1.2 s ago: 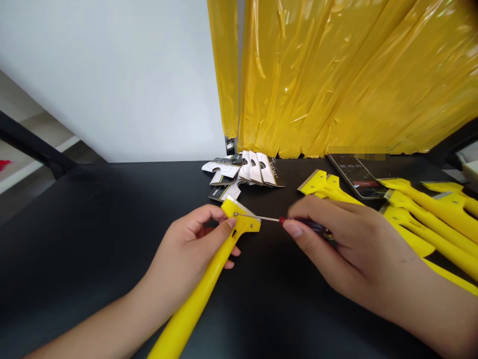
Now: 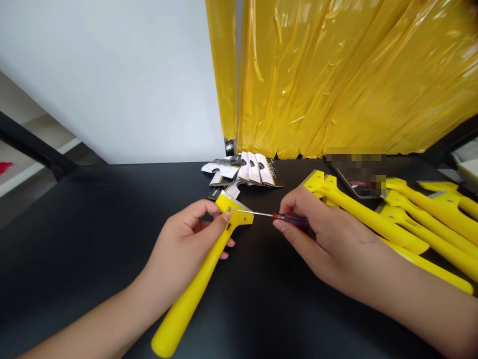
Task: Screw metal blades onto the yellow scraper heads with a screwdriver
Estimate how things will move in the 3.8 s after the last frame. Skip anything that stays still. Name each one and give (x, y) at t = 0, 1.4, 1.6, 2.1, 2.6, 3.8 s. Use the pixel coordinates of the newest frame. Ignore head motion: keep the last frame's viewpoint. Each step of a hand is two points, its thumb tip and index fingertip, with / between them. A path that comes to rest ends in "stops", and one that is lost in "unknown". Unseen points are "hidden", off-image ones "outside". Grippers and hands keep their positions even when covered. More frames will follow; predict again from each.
small screwdriver with red and dark handle: (276, 216) (277, 223) (278, 255) (292, 259) (275, 225) (279, 218)
right hand: (281, 224)/(288, 224) (274, 227)/(282, 226) (271, 232)/(277, 235) (307, 258)/(298, 262) (279, 231)/(273, 231) (284, 225)/(279, 227)

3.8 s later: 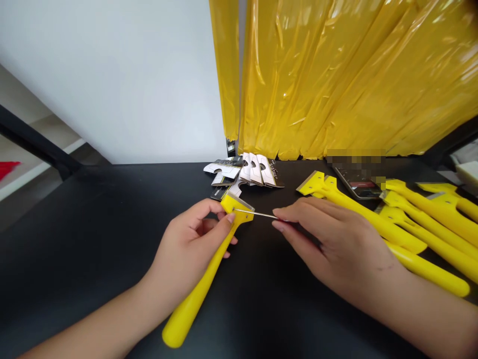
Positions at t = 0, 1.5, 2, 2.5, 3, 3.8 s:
yellow long-handled scraper: (208, 275) (202, 265) (201, 261) (257, 263) (259, 264) (215, 270)
small screwdriver with red and dark handle: (279, 217) (272, 229) (267, 229) (271, 228) (269, 228) (262, 244)
left hand: (241, 216)/(229, 223) (231, 218)/(227, 221) (226, 204)/(220, 208) (228, 207)/(229, 215) (232, 209)/(233, 217) (236, 210)/(246, 217)
right hand: (284, 224)/(279, 225) (265, 229)/(281, 253) (266, 237)/(272, 248) (268, 233)/(267, 244) (266, 231)/(263, 243) (259, 253)/(245, 246)

